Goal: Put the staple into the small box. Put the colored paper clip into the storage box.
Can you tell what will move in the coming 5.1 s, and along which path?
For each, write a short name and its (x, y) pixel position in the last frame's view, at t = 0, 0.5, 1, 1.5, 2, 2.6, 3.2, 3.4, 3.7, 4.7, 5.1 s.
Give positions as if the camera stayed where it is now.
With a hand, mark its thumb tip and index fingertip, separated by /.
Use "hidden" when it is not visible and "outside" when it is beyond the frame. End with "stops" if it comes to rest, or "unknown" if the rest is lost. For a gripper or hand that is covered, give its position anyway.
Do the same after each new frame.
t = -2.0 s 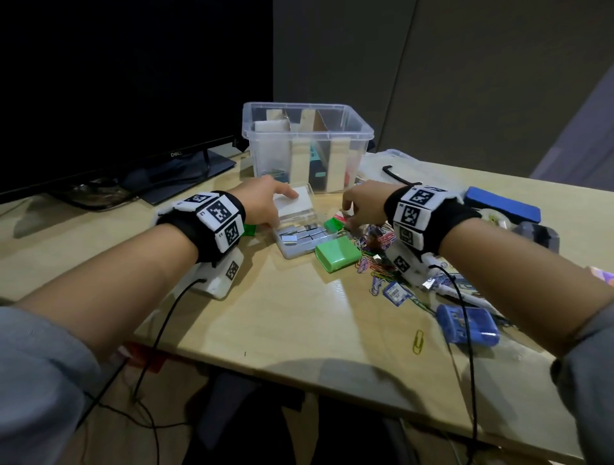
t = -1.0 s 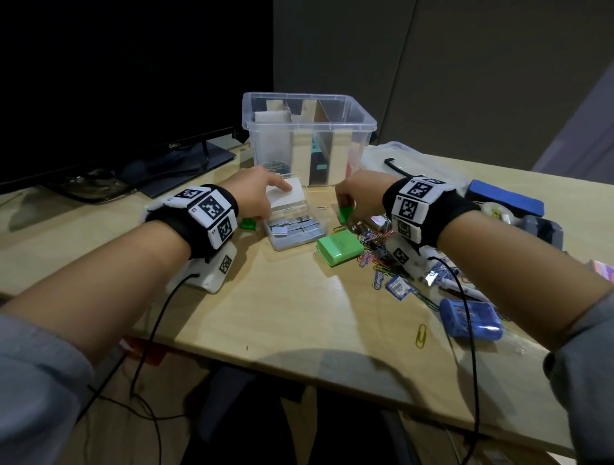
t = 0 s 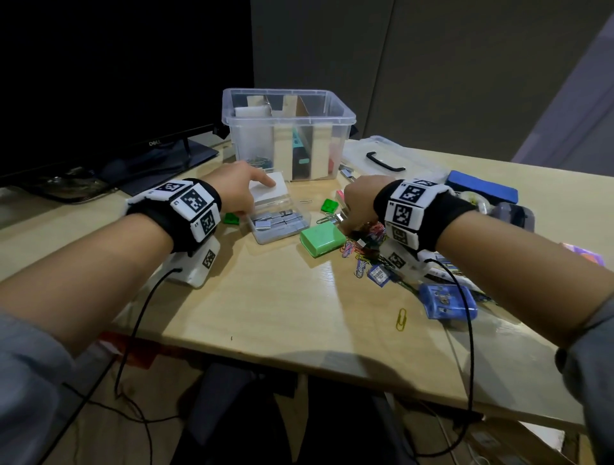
thin pale paper clip: (331, 219) (342, 210) (336, 177) (337, 181) (325, 182) (322, 186) (285, 154) (253, 123) (240, 89) hidden hidden
short silver staple strip: (341, 217) (341, 201) (341, 183) (341, 181) (370, 215) hidden hidden hidden hidden hidden hidden
bunch of red and pink paper clips: hidden hidden hidden hidden hidden hidden (369, 187) (372, 172) (362, 138) (316, 105) (268, 76)
left hand: (249, 212)/(271, 180) (250, 211)/(272, 181) (350, 194)/(331, 178) (343, 198)/(341, 195) (324, 187)/(322, 190) (319, 188)/(319, 192) (283, 150)/(278, 155) (249, 117)/(245, 125) (238, 85)/(237, 90) (238, 106)/(237, 98) (237, 111)/(232, 100)
right hand: (334, 227)/(365, 216) (354, 218)/(350, 214) (339, 173)/(334, 167) (349, 178)/(343, 172) (371, 210)/(389, 215) (331, 220)/(344, 212) (358, 175)/(360, 174) (361, 153)/(363, 154) (350, 115)/(350, 119) (304, 77)/(304, 79) (254, 41)/(255, 46)

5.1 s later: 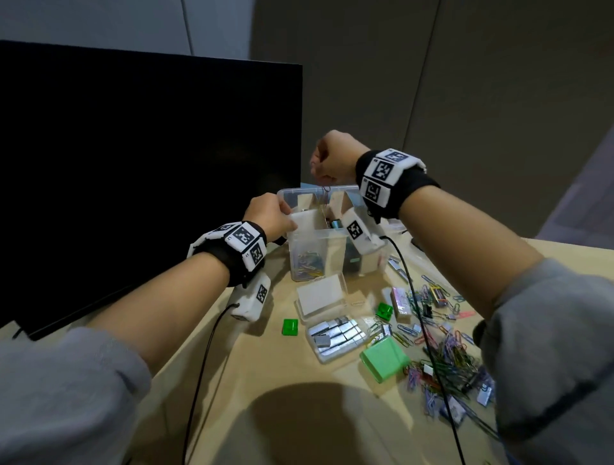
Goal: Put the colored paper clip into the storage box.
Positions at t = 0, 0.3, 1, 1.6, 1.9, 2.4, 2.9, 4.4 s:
bunch of red and pink paper clips: (325, 193) (310, 214) (309, 262) stops
white paper clip: hidden hidden hidden hidden (372, 332) (383, 302) (385, 297) (381, 304)
left hand: (294, 221)/(288, 209) (296, 220)/(286, 205) (305, 234)/(293, 216) (303, 233)/(293, 223) stops
right hand: (315, 168)/(315, 171) (306, 193)/(306, 193) (382, 220)/(378, 220) (388, 332)/(372, 318) (387, 332)/(376, 324) (394, 302)/(390, 295) (396, 291)/(391, 283) (411, 324)/(408, 319)

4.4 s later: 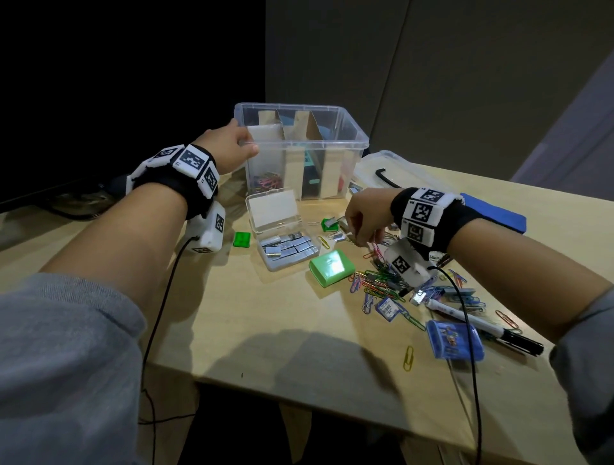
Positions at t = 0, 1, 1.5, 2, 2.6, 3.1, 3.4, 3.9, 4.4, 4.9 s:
white paper clip: (335, 221) (255, 124) (254, 138) (258, 134) hidden hidden hidden hidden hidden hidden
right hand: (362, 241)/(359, 236) (263, 127)/(264, 127) (256, 131)/(263, 132) (262, 121)/(268, 130) (261, 123)/(261, 124) (347, 158)/(342, 158) (403, 237)/(403, 236) (358, 256)/(390, 239) (364, 253)/(373, 234) (363, 250)/(361, 243)

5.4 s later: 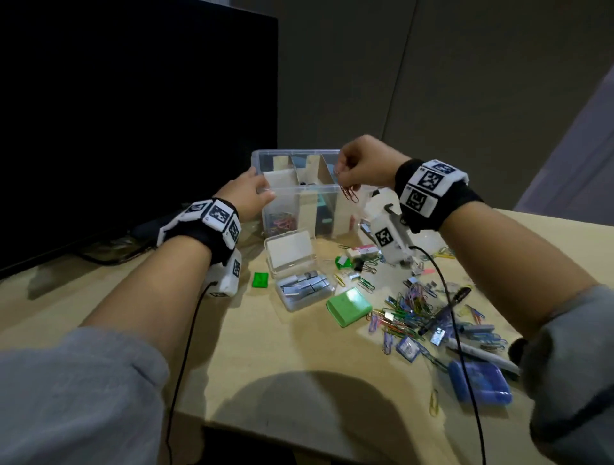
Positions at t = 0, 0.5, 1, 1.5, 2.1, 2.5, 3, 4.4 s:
small bunch of red paper clips: (349, 194) (282, 221) (282, 221) hidden hidden hidden hidden hidden
bunch of blue and green paper clips: hidden hidden hidden (388, 254) (381, 261) (386, 246) (328, 171) hidden
right hand: (340, 180)/(340, 177) (277, 178)/(278, 160) (352, 166)/(345, 168) (389, 263)/(405, 250) (387, 267)/(392, 259) (384, 247)/(384, 244) (324, 171)/(321, 170) (364, 272)/(387, 255)

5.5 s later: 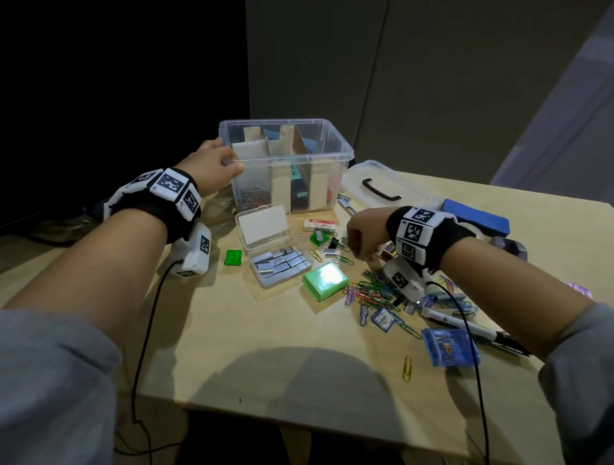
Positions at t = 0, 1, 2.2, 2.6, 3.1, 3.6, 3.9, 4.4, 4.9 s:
tangle of multicolored paper clips: hidden hidden hidden (386, 273) (390, 268) (397, 267) (394, 246) (381, 223) (368, 213)
left hand: (242, 162)/(233, 152) (239, 162)/(232, 157) (242, 162)/(238, 152) (316, 201)/(317, 177) (367, 320)/(374, 266) (365, 290)/(362, 273) (375, 269)/(366, 246) (372, 222)/(365, 228) (355, 207)/(353, 210)
right hand: (366, 258)/(360, 252) (359, 247)/(344, 228) (312, 131)/(294, 135) (408, 238)/(391, 237) (405, 285)/(382, 254) (404, 277)/(396, 268) (393, 249)/(388, 241) (386, 233)/(376, 218) (367, 226)/(359, 208)

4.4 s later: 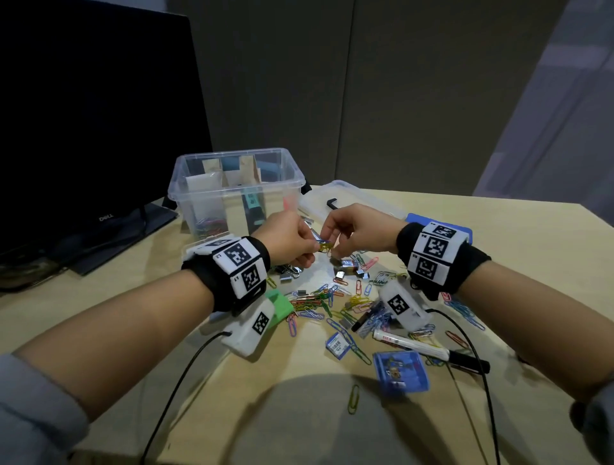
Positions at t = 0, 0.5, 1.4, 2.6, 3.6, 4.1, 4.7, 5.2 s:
tangle of multicolored paper clips: (324, 245) (309, 236) (201, 170) hidden hidden hidden hidden hidden
bunch of green and dark paper clips: hidden hidden hidden hidden (333, 285) (332, 263) (357, 262) (328, 216)
shiny staple strip: hidden hidden hidden hidden hidden hidden (317, 303) (271, 213)
left hand: (319, 245)/(314, 251) (299, 231)/(299, 234) (198, 166)/(195, 171) (308, 304)/(316, 276) (293, 285)/(302, 276) (317, 298)/(316, 275) (313, 311)/(318, 296) (270, 227)/(265, 216)
right hand: (335, 254)/(325, 241) (312, 249)/(304, 231) (206, 166)/(204, 164) (356, 284)/(344, 265) (335, 286)/(336, 282) (344, 258)/(347, 256) (367, 259)/(372, 256) (337, 216)/(342, 214)

